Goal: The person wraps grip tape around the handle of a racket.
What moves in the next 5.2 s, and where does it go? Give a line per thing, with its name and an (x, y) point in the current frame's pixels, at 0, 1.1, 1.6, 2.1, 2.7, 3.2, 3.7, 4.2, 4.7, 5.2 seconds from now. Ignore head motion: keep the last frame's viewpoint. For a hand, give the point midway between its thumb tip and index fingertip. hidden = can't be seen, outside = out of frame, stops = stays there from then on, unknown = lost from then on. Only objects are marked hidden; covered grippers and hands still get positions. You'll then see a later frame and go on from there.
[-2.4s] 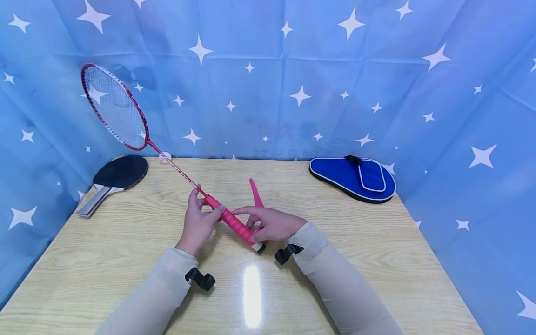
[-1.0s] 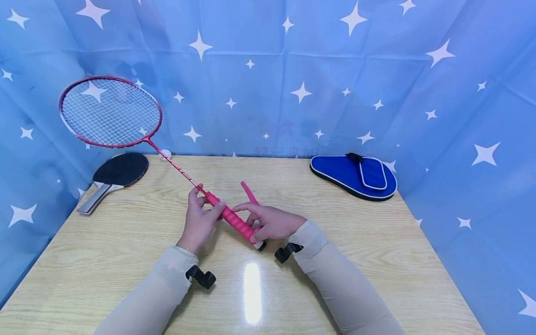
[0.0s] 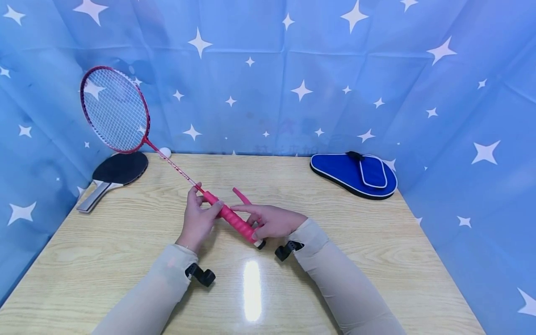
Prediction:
red badminton racket: (157, 151) (159, 151) (158, 149) (151, 155) (150, 155) (148, 156) (146, 156) stops

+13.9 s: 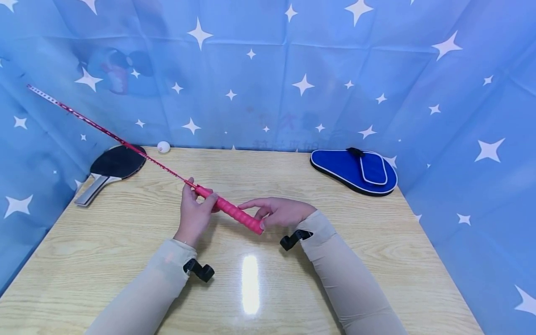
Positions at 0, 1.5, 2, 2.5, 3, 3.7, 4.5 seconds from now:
red badminton racket: (141, 153) (138, 150) (137, 151) (137, 152) (135, 155) (140, 156) (144, 164)
right hand: (256, 218) (255, 221) (255, 221) (256, 219) (256, 217) (259, 218) (261, 202)

